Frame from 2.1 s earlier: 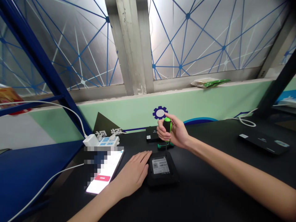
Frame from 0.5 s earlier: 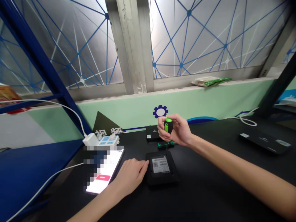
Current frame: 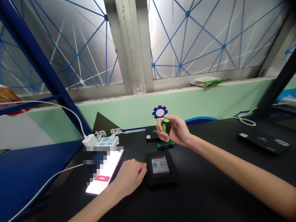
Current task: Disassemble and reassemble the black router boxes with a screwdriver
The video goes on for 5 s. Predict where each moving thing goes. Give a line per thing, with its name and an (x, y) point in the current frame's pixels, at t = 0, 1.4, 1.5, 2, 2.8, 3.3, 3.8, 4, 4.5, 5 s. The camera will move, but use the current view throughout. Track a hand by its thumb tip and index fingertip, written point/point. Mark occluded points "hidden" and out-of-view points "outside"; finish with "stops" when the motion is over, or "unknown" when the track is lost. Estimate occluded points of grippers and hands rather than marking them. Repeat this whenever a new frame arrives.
right hand: (164, 117)/(163, 129) (164, 119)/(162, 128) (164, 119)/(162, 127) (164, 116)/(158, 128) (162, 116)/(158, 130) (162, 120)/(160, 126) (161, 124)/(154, 128) (158, 134)/(154, 135) (162, 147)/(159, 148) (163, 146)/(163, 151)

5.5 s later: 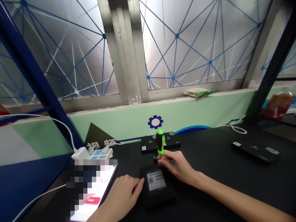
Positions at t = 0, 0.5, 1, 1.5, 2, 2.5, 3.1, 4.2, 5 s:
green and black screwdriver: (160, 143) (166, 140) (171, 149) (169, 153) (168, 148) (166, 143) (167, 147) (163, 146) (162, 145)
left hand: (143, 178)/(134, 198) (146, 184)/(150, 167) (147, 183)/(153, 168) (145, 177)/(151, 172) (146, 182)/(150, 164) (149, 185)/(151, 166) (150, 195)/(153, 167) (149, 187)/(153, 168) (149, 187)/(153, 168)
right hand: (159, 160)/(160, 163) (161, 163)/(162, 165) (166, 173)/(168, 178) (167, 174)/(168, 179) (164, 165)/(163, 169) (162, 162)/(161, 164) stops

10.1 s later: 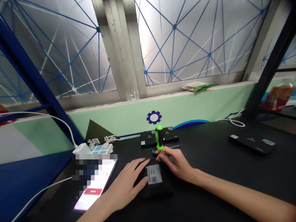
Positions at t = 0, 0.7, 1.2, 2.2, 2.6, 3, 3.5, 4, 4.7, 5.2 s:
green and black screwdriver: (160, 139) (158, 139) (166, 138) (165, 141) (167, 137) (169, 141) (168, 140) (164, 141) stops
right hand: (160, 155)/(159, 160) (160, 155)/(159, 161) (161, 154)/(161, 156) (161, 164)/(162, 167) (161, 156)/(161, 157) (162, 158)/(161, 161) (162, 158)/(162, 161) (160, 159)/(161, 161) (160, 159)/(160, 162) (161, 161)/(159, 164)

